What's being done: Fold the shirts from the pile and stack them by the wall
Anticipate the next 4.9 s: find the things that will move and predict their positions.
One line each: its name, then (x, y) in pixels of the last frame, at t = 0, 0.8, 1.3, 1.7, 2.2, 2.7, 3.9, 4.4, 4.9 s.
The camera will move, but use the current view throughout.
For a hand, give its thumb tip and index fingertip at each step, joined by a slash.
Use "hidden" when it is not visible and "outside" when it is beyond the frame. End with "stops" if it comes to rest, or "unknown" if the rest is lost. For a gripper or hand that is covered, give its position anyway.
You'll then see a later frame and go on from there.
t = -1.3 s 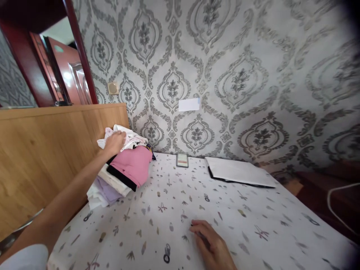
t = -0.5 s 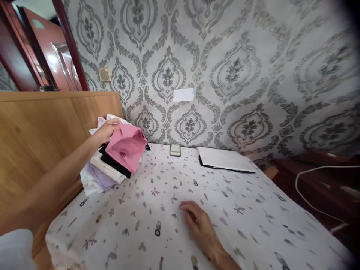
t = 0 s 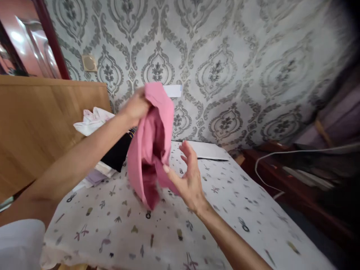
pink T-shirt with yellow smiley print: (151, 146) (173, 181) (183, 195) (182, 197) (180, 193) (180, 190) (184, 203) (180, 213) (173, 209)

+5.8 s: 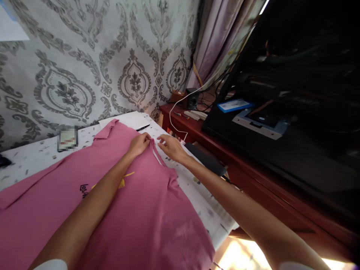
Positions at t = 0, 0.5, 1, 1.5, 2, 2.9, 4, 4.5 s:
pink T-shirt with yellow smiley print: (115, 210) (119, 207) (119, 204) (114, 216) (109, 229) (118, 234) (109, 222) (109, 222)
left hand: (148, 141)/(150, 140) (149, 140)/(150, 140) (152, 140)/(150, 141) (156, 140)/(150, 140) (169, 171)/(167, 170) (172, 172)/(177, 170) (187, 205)/(191, 181) (100, 179)/(100, 164)
right hand: (159, 144)/(156, 140) (156, 142)/(155, 142) (156, 142)/(156, 140) (165, 149)/(165, 153) (171, 169)/(174, 170) (198, 216)/(204, 223) (224, 245)/(218, 249) (121, 153)/(120, 151)

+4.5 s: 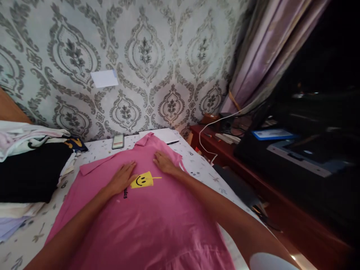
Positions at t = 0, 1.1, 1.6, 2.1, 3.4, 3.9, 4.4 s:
pink T-shirt with yellow smiley print: (143, 202) (132, 200) (127, 202) (126, 209) (141, 202) (122, 211) (124, 210)
left hand: (136, 174)/(137, 163) (102, 174)/(101, 166) (70, 198)/(69, 187) (77, 211)/(82, 202) (106, 199)/(103, 182) (84, 206)/(91, 197) (63, 199)/(62, 203)
right hand: (154, 159)/(153, 157) (169, 151)/(170, 147) (167, 158)/(169, 155) (181, 165)/(180, 162) (181, 166)/(179, 162) unknown

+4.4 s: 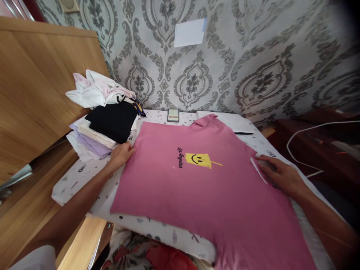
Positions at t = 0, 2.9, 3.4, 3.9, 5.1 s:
pink T-shirt with yellow smiley print: (197, 180) hidden (192, 182) hidden (189, 173)

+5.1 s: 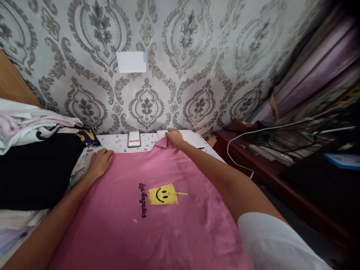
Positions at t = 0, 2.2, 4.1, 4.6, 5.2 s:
pink T-shirt with yellow smiley print: (157, 210) (154, 228) (153, 227) (158, 224) (158, 227)
left hand: (111, 155)/(113, 153) (89, 190)/(99, 184) unknown
right hand: (170, 136)/(167, 136) (202, 156)/(203, 157) (216, 174)/(211, 168) (214, 170)/(209, 168) (202, 162)/(202, 165)

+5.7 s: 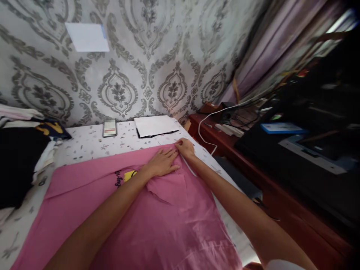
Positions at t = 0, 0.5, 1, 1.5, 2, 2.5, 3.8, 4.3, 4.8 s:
pink T-shirt with yellow smiley print: (138, 206) (135, 211) (132, 217) (129, 215) (130, 214) (135, 212) (117, 216) (117, 218) (115, 227)
left hand: (181, 166)/(179, 153) (129, 174)/(131, 170) (108, 175)/(116, 172) (82, 184)/(94, 178) (70, 190)/(75, 188) (95, 212)/(103, 199) (69, 188)/(78, 181) (69, 191)/(80, 186) unknown
right hand: (177, 145)/(175, 144) (156, 199)/(153, 187) (170, 182)/(166, 184) (124, 171)/(126, 175) (124, 177)/(118, 168) (90, 183)/(87, 185) (32, 188)/(37, 196) (38, 195)/(40, 198) (44, 201)/(37, 201)

